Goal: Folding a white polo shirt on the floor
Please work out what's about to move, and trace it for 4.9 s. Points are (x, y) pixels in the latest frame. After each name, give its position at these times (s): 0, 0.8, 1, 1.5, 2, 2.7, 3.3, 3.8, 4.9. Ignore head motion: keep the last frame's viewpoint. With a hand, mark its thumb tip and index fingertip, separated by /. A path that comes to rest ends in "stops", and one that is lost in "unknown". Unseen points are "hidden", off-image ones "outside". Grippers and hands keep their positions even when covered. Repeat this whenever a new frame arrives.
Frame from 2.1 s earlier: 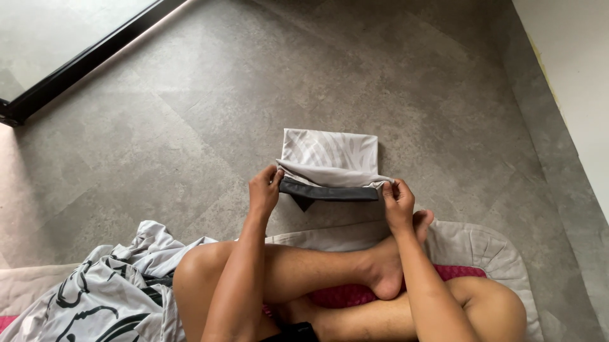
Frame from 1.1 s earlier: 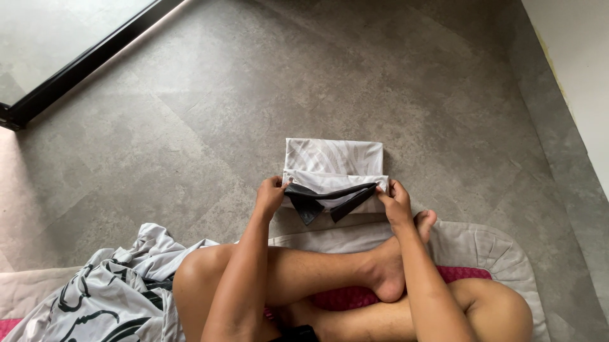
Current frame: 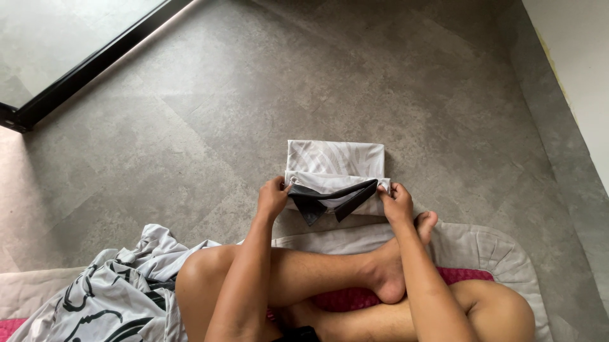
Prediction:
white polo shirt with black collar: (337, 179) (338, 174) (337, 175) (336, 200) (332, 197) (330, 184) (332, 169) (332, 174) (331, 176)
left hand: (291, 186)/(288, 185) (290, 179)/(289, 178) (286, 177)/(286, 176) (279, 169)/(285, 168) (292, 164)/(286, 162) (293, 191)/(285, 187) (298, 188)/(274, 175) (300, 214)/(269, 185) (290, 164)/(284, 168)
right hand: (379, 186)/(383, 185) (391, 182)/(394, 179) (389, 182)/(392, 182) (389, 163)/(388, 161) (376, 156)/(379, 156) (366, 190)/(384, 166) (374, 186)/(398, 169) (376, 199)/(391, 179) (373, 161)/(379, 162)

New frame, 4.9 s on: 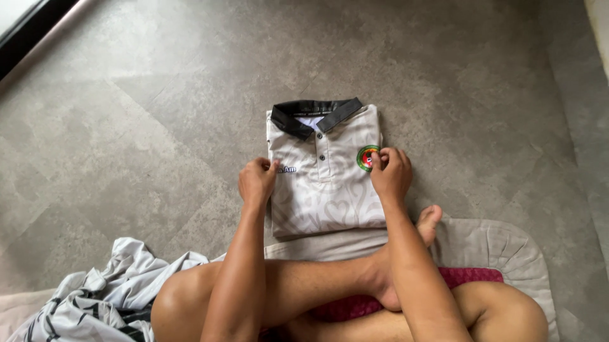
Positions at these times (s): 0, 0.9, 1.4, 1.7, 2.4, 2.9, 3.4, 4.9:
left hand: (277, 162)/(270, 166) (321, 185)/(300, 157) (328, 190)/(306, 156) (319, 173)/(296, 141) (311, 161)/(285, 133) (310, 159)/(280, 132) (301, 161)/(272, 140) (276, 139)/(266, 138)
right hand: (374, 154)/(382, 156) (352, 177)/(360, 155) (350, 176)/(364, 152) (345, 166)/(351, 142) (353, 150)/(373, 127) (359, 148)/(379, 127) (354, 158)/(374, 134) (345, 150)/(366, 127)

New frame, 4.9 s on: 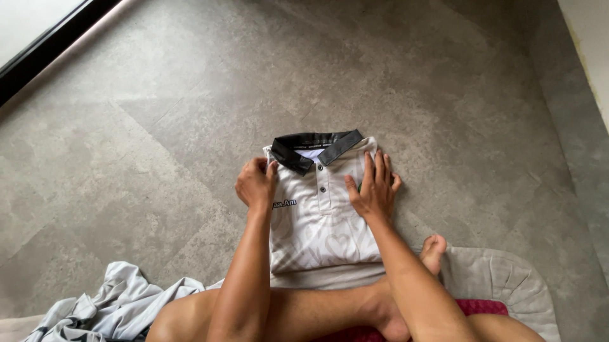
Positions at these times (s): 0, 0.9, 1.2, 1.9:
left hand: (277, 164)/(267, 163) (277, 158)/(269, 159) (278, 148)/(275, 154) (269, 155)/(281, 164)
right hand: (345, 177)/(367, 154) (362, 159)/(377, 153) (369, 149)/(374, 154) (377, 145)/(376, 155)

